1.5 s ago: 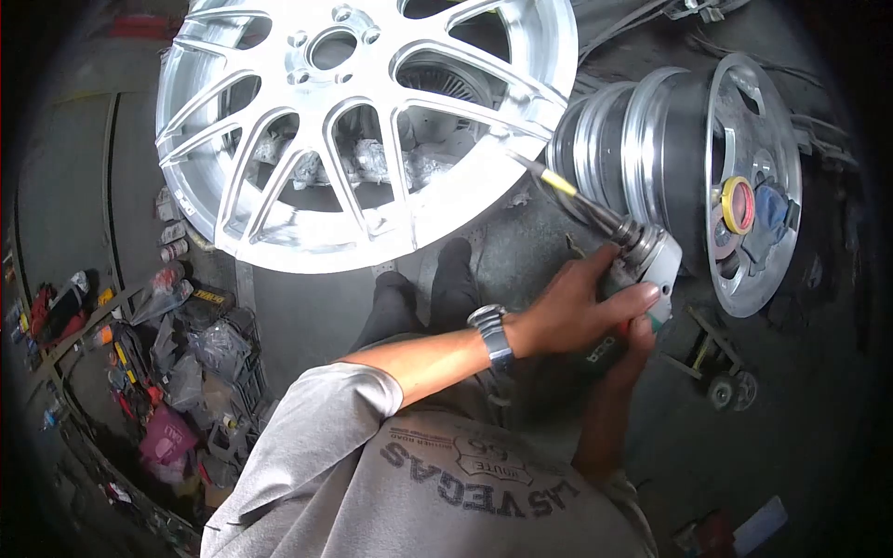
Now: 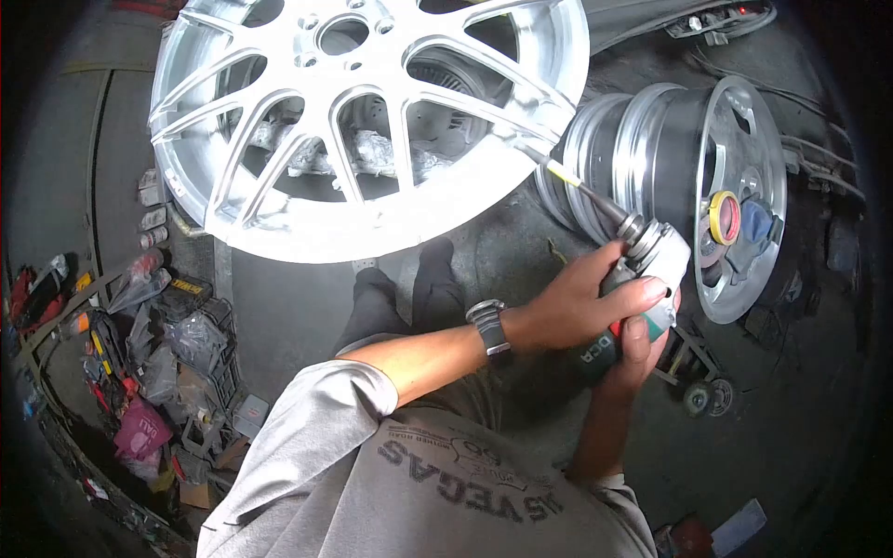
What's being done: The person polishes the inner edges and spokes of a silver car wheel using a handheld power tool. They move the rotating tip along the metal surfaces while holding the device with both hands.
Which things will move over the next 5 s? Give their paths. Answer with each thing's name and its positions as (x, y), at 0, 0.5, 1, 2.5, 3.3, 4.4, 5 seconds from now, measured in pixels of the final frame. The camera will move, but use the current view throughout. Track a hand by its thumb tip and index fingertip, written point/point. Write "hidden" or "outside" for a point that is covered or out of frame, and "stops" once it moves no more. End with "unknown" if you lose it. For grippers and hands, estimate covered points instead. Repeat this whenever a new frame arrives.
green and silver angle grinder: (650, 272) (561, 357) (590, 328) (645, 280) (603, 333) (573, 341) (627, 298)
left hand: (655, 287)/(647, 269) (550, 393)/(568, 348) (577, 357)/(582, 342) (626, 300)/(646, 286) (583, 364)/(598, 332) (563, 375)/(564, 349) (631, 318)/(610, 297)
right hand: (637, 327)/(660, 262) (505, 405)/(592, 336) (535, 394)/(624, 321) (588, 344)/(679, 278) (542, 379)/(637, 318) (527, 385)/(602, 332) (599, 338)/(627, 294)

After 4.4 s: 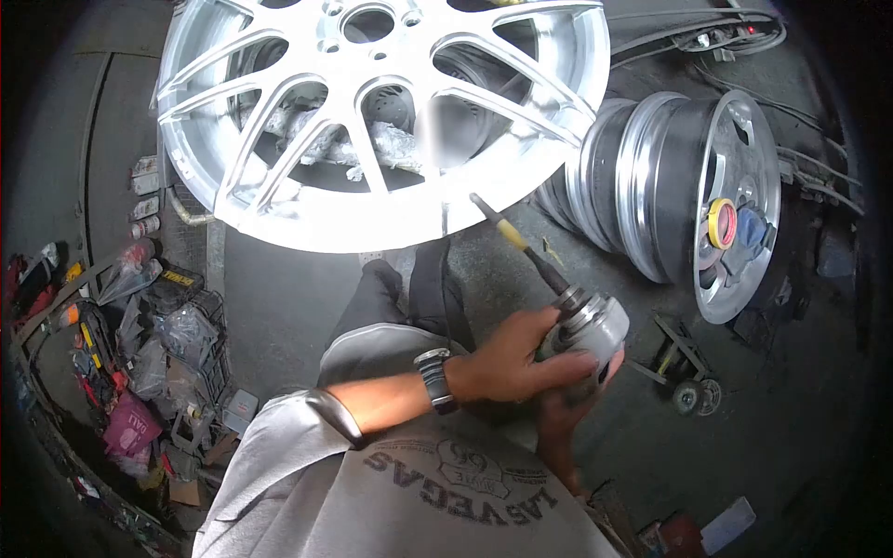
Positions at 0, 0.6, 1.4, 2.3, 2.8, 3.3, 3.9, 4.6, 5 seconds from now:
green and silver angle grinder: (589, 335) (635, 295) (621, 300) (563, 327) (640, 276) (558, 333) (637, 281) (562, 318) (631, 272)
left hand: (584, 365)/(579, 342) (644, 313)/(621, 293) (633, 320)/(606, 296) (572, 357)/(543, 318) (653, 294)/(618, 281) (571, 362)/(533, 319) (658, 300)/(599, 270) (591, 342)/(551, 310) (658, 288)/(605, 256)
right hand: (546, 377)/(612, 327) (609, 332)/(631, 292) (582, 333)/(620, 312) (542, 365)/(569, 326) (626, 325)/(609, 281) (531, 360)/(546, 330) (624, 325)/(610, 279) (543, 360)/(545, 328) (621, 318)/(608, 280)

